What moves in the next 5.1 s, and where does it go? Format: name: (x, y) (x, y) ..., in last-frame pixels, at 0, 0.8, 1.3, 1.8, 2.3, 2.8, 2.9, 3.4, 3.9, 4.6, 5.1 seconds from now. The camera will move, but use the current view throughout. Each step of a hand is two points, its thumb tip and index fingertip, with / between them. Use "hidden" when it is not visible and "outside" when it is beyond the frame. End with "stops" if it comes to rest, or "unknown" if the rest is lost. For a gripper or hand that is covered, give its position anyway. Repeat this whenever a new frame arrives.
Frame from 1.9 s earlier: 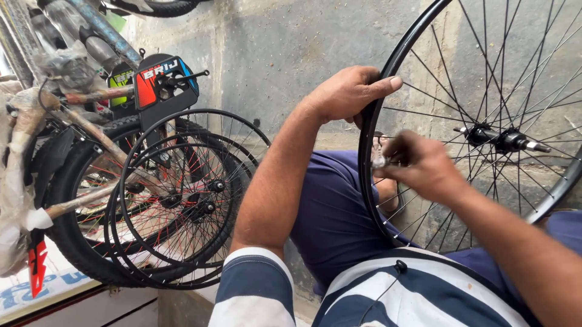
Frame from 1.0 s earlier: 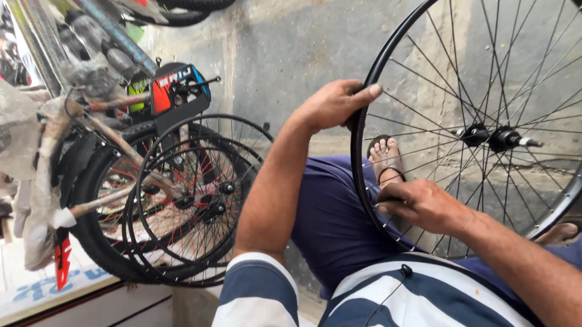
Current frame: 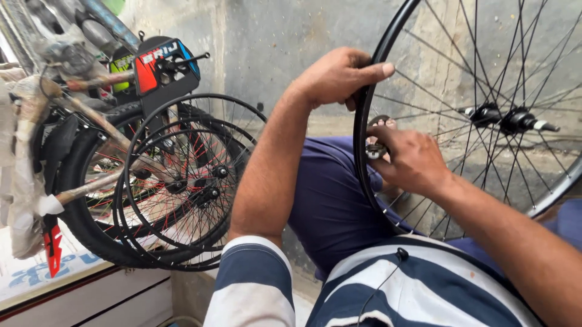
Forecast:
small round metal spoke wrench: (376, 151) (380, 175) (377, 143) (385, 143) (391, 145) (381, 142) (382, 144) (396, 136) (376, 135) (382, 138) (385, 140)
left hand: (392, 68)/(370, 88) (389, 77)/(378, 45) (392, 74)/(376, 79) (394, 42)/(383, 74) (399, 44)/(385, 72) (397, 42)/(385, 68) (397, 39)/(384, 67) (395, 71)/(382, 57) (392, 50)/(376, 77) (391, 37)/(379, 75) (394, 39)/(382, 73)
right hand: (373, 162)/(374, 137) (380, 183)/(379, 173) (379, 149)/(380, 139) (382, 155)/(386, 130) (378, 158)/(373, 132) (374, 153)/(375, 138) (378, 156)/(379, 133) (401, 153)/(399, 136) (379, 146)/(374, 137) (374, 154)/(372, 132) (379, 151)/(385, 130)

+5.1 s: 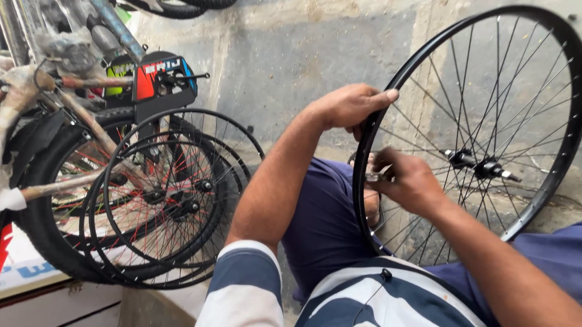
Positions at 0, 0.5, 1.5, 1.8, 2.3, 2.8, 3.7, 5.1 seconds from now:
left hand: (393, 92)/(377, 119) (391, 101)/(384, 73) (387, 118)/(373, 114) (387, 116)/(374, 114) (388, 108)/(373, 113) (405, 84)/(384, 91) (385, 99)/(370, 120) (421, 66)/(405, 59)
right hand: (369, 186)/(376, 168) (383, 186)/(381, 171) (366, 191)/(365, 178) (364, 193)/(361, 178) (371, 191)/(377, 172) (364, 191)/(363, 167) (368, 177)/(367, 167) (364, 184)/(364, 164)

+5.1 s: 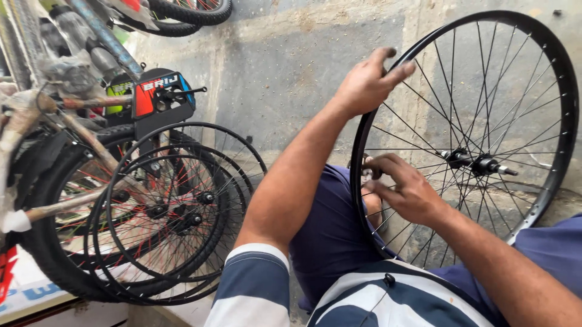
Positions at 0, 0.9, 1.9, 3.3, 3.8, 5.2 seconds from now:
small round metal spoke wrench: (370, 171) (375, 171) (377, 173) (378, 155) (379, 156) (385, 165)
left hand: (411, 66)/(395, 61) (390, 105)/(372, 119) (391, 105)/(375, 120) (400, 97)/(376, 117) (398, 99)/(378, 119) (403, 101)/(384, 119)
right hand: (364, 186)/(363, 167) (385, 179)/(378, 169) (370, 181)/(372, 170) (381, 157)/(380, 148) (388, 152)/(382, 152) (378, 169)/(380, 153)

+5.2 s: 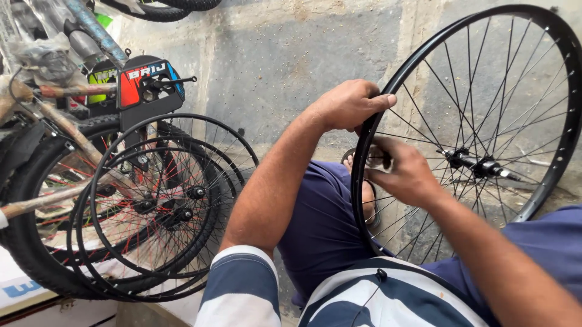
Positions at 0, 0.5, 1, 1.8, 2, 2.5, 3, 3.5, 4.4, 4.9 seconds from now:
black spoked bicycle wheel without tire: (472, 163) (472, 165) (469, 158) (466, 159) (467, 158) (468, 156) (469, 156) (463, 156) (457, 154) (457, 152)
small round metal spoke wrench: (376, 161) (374, 170) (378, 197) (367, 179) (366, 178) (369, 172) (367, 170) (365, 181) (362, 167) (363, 159)
left hand: (395, 96)/(375, 114) (422, 68)/(405, 46) (381, 119)/(368, 118) (380, 110)/(365, 120) (383, 108)/(369, 117) (384, 95)/(369, 117) (386, 90)/(368, 118) (398, 89)/(381, 77) (379, 107)/(361, 112) (382, 93)/(363, 106)
right hand: (368, 165)/(370, 149) (370, 177)/(367, 164) (384, 208)/(383, 193) (359, 193)/(358, 168) (365, 189)/(370, 171) (366, 186)/(364, 165) (368, 178)/(367, 166) (367, 181)/(367, 178) (362, 173)/(363, 153) (356, 175)/(355, 159)

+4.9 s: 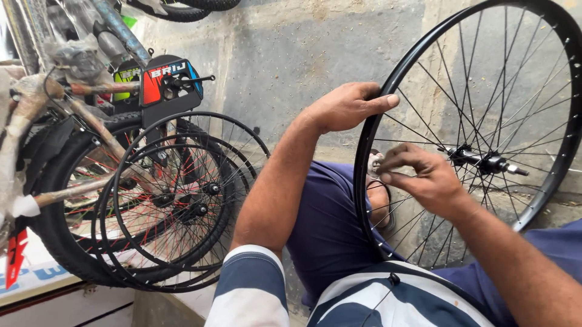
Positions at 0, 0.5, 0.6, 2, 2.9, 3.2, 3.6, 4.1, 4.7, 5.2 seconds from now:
left hand: (398, 98)/(379, 109) (399, 101)/(380, 111) (398, 101)/(380, 112) (400, 102)/(381, 113) (394, 113)/(376, 121) (399, 113)/(379, 121) (402, 113)/(383, 122) (403, 112)/(386, 120) (400, 111)/(381, 120) (400, 91)/(379, 119)
right hand: (369, 180)/(369, 163) (377, 179)/(385, 157) (371, 179)/(373, 153) (369, 177)/(368, 162) (378, 175)/(379, 164) (385, 175)/(378, 167) (385, 169)/(375, 163) (390, 165)/(381, 162) (372, 179)/(376, 167) (378, 181)/(378, 162)

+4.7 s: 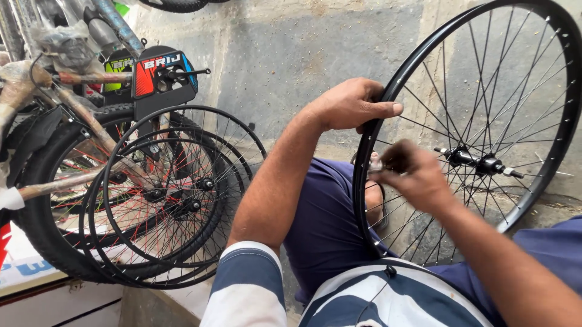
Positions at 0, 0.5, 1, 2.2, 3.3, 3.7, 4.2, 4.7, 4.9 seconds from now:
left hand: (401, 106)/(381, 116) (401, 86)/(379, 115) (403, 89)/(381, 116) (425, 57)/(410, 46) (396, 104)/(376, 109) (396, 103)/(378, 109) (398, 80)/(381, 103) stops
right hand: (370, 175)/(374, 164) (376, 178)/(376, 159) (368, 176)/(369, 166) (373, 171)/(377, 153) (382, 166)/(378, 155) (376, 163)/(372, 157) (372, 169)/(378, 152) (375, 170)/(376, 143) (370, 172)/(379, 154)

